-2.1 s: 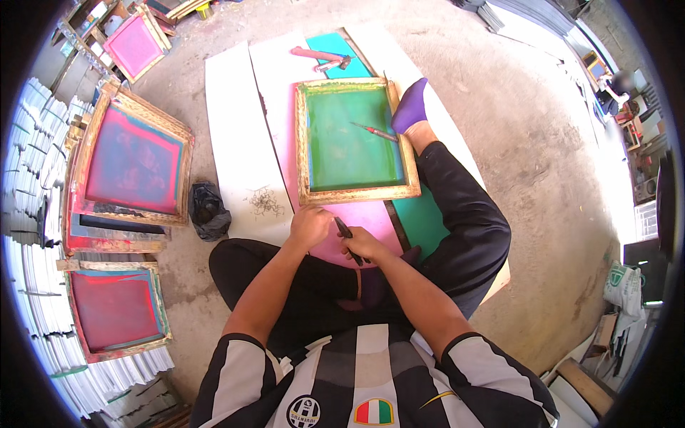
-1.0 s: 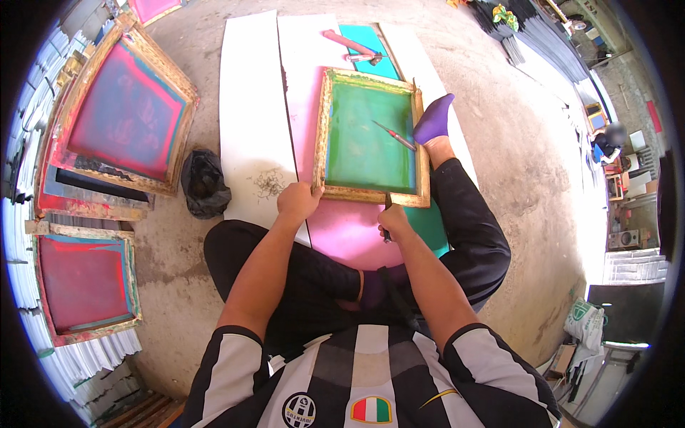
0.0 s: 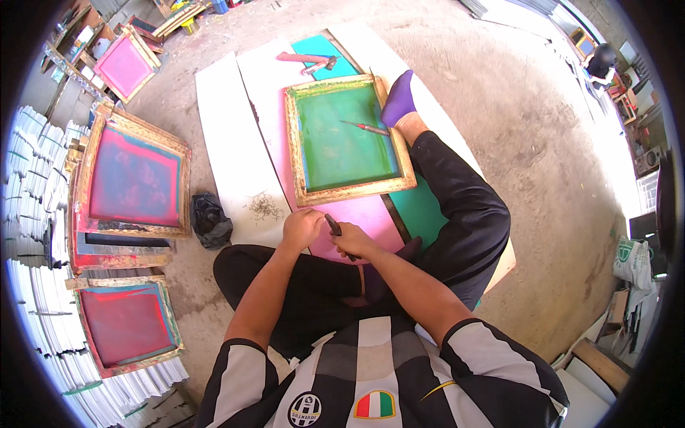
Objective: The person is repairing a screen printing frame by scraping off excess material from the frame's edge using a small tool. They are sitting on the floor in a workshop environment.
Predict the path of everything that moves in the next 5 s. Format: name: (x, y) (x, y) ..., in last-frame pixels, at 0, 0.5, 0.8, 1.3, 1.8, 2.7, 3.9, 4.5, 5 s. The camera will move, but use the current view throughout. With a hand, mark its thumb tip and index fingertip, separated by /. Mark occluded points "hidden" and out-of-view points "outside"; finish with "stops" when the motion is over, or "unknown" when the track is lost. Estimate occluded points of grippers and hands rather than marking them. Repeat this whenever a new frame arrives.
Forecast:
black pliers: (340, 235) (377, 211) (378, 207) (375, 208) (351, 228) (371, 214) (368, 215) (335, 232) (332, 229)
left hand: (323, 218)/(322, 215) (275, 205)/(267, 210) (300, 199)/(294, 206) (309, 202)/(300, 207) (321, 211)/(321, 204) (266, 212)/(260, 212) (308, 205)/(300, 206) (317, 213)/(318, 208) (312, 211)/(312, 209)
right hand: (333, 239)/(333, 236) (369, 209)/(370, 212) (372, 207)/(372, 210) (374, 205)/(375, 210) (346, 227)/(345, 229) (362, 212)/(366, 216) (364, 216)/(364, 214) (330, 238)/(330, 235) (326, 237)/(321, 229)

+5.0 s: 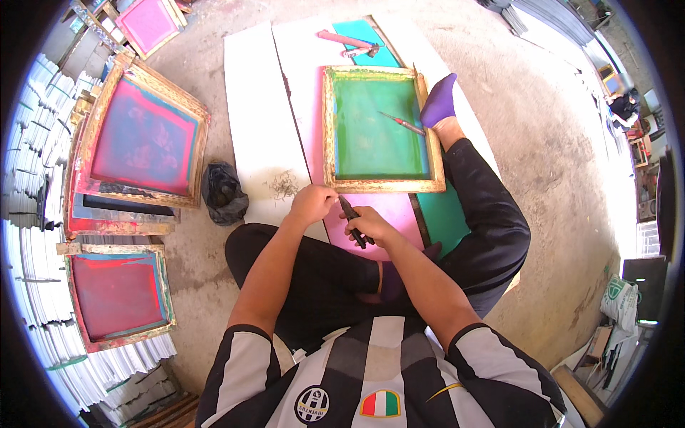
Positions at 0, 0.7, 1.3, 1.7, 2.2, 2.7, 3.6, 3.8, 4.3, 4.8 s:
black pliers: (353, 220) (391, 210) (398, 210) (396, 208) (391, 206) (363, 222) (393, 207) stops
left hand: (336, 199)/(336, 196) (305, 187)/(297, 192) (325, 189)/(316, 193) (326, 189)/(318, 192) (326, 190)/(314, 196) (342, 204)/(341, 195) (299, 186)/(287, 190) (307, 183)/(295, 192) (326, 185)/(316, 194) (327, 187)/(313, 196)
right hand: (347, 228)/(342, 219) (383, 208)/(385, 206) (390, 210)/(392, 207) (395, 205)/(394, 208) (389, 209)/(392, 202) (360, 224)/(361, 222) (390, 207)/(390, 213) (389, 206)/(389, 213) (388, 206)/(389, 211) (386, 209)/(389, 204)

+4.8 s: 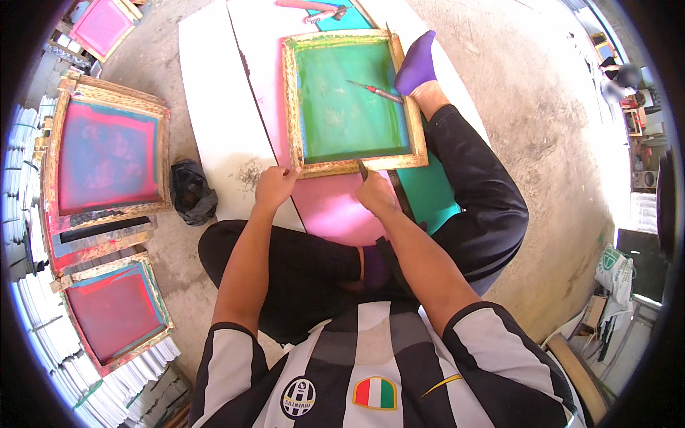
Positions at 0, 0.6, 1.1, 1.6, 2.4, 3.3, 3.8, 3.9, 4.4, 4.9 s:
black pliers: (367, 181) (366, 181) (362, 189) (328, 200) (369, 184) (364, 184) (333, 201) (332, 200) (353, 194) (369, 185)
left hand: (299, 169)/(286, 179) (295, 169)/(288, 182) (303, 172)/(297, 163) (306, 181)/(304, 180) (265, 167)/(255, 173) (300, 171)/(294, 174) (313, 180)/(314, 176) (311, 180)/(311, 177) (266, 172)/(263, 172) (275, 168)/(265, 174)
right hand: (365, 186)/(368, 179) (363, 185)/(362, 182) (355, 195)/(355, 190) (319, 206)/(317, 201) (364, 184)/(365, 188) (360, 187)/(359, 185) (327, 205)/(327, 201) (325, 205)/(326, 200) (342, 197)/(344, 187) (358, 184)/(361, 180)

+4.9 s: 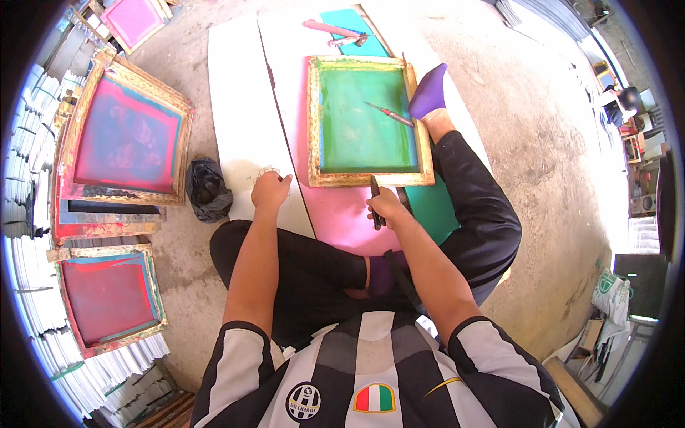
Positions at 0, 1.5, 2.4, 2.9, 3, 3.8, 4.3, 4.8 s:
black pliers: (377, 202) (377, 197) (344, 211) (345, 214) (355, 209) (370, 199) (367, 198) (348, 210)
left hand: (290, 178)/(280, 183) (309, 175)/(297, 181) (325, 190)/(327, 184) (303, 185)/(301, 184) (288, 183)/(283, 183) (309, 178)/(299, 185) (318, 182)/(304, 193) (328, 196)/(328, 185)
right hand: (366, 200)/(369, 197) (375, 199)/(375, 198) (340, 215)/(340, 215) (335, 209)/(335, 206) (345, 204)/(346, 205) (365, 200)/(366, 203) (364, 201)/(366, 202) (346, 216)/(347, 213)

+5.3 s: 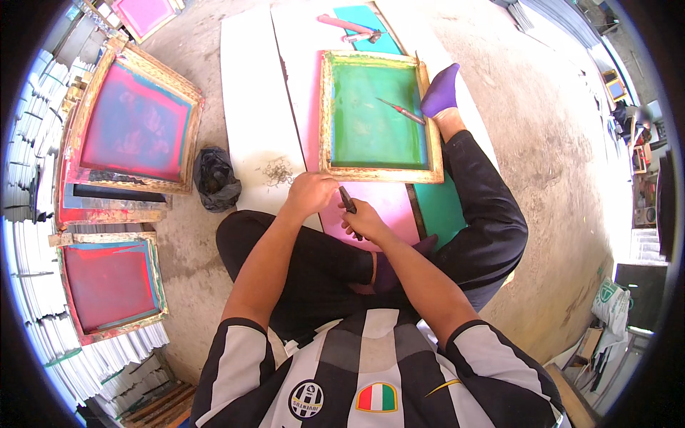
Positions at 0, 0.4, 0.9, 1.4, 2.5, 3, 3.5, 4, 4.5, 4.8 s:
black pliers: (351, 212) (369, 205) (378, 199) (377, 200) (344, 209) (375, 198) stops
left hand: (335, 189)/(336, 186) (295, 173)/(292, 172) (281, 175)/(271, 176) (320, 175)/(314, 179) (321, 176)/(320, 181) (290, 162)/(283, 167) (323, 174)/(318, 175) stops
right hand: (342, 213)/(342, 211) (359, 195)/(358, 198) (369, 188)/(370, 197) (371, 197)/(372, 203) (341, 210)/(341, 207) (370, 198)/(370, 203) stops

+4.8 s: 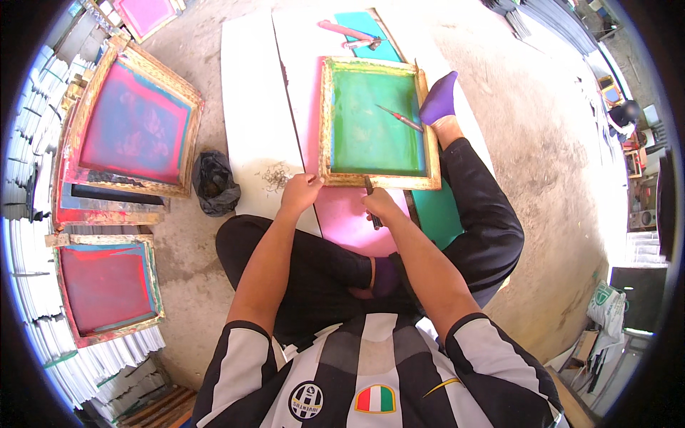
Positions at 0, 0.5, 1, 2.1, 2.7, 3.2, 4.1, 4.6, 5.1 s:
black pliers: (372, 202) (372, 201) (370, 202) (370, 202) (377, 201) (371, 200) (359, 216) (374, 202) (373, 203)
left hand: (322, 179)/(314, 180) (327, 181)/(315, 188) (320, 179)/(311, 182) (297, 176)/(294, 175) (293, 176)/(288, 177) (303, 172)/(293, 176) (321, 184)/(318, 183) (286, 175)/(274, 179) (319, 175)/(310, 183)
right hand: (366, 200)/(367, 205) (369, 200)/(369, 205) (365, 203)/(365, 204) (360, 199)/(362, 203) (370, 201)/(370, 202) (368, 202)/(371, 200) (350, 213)/(349, 211) (363, 199)/(367, 203) (368, 201)/(369, 206)

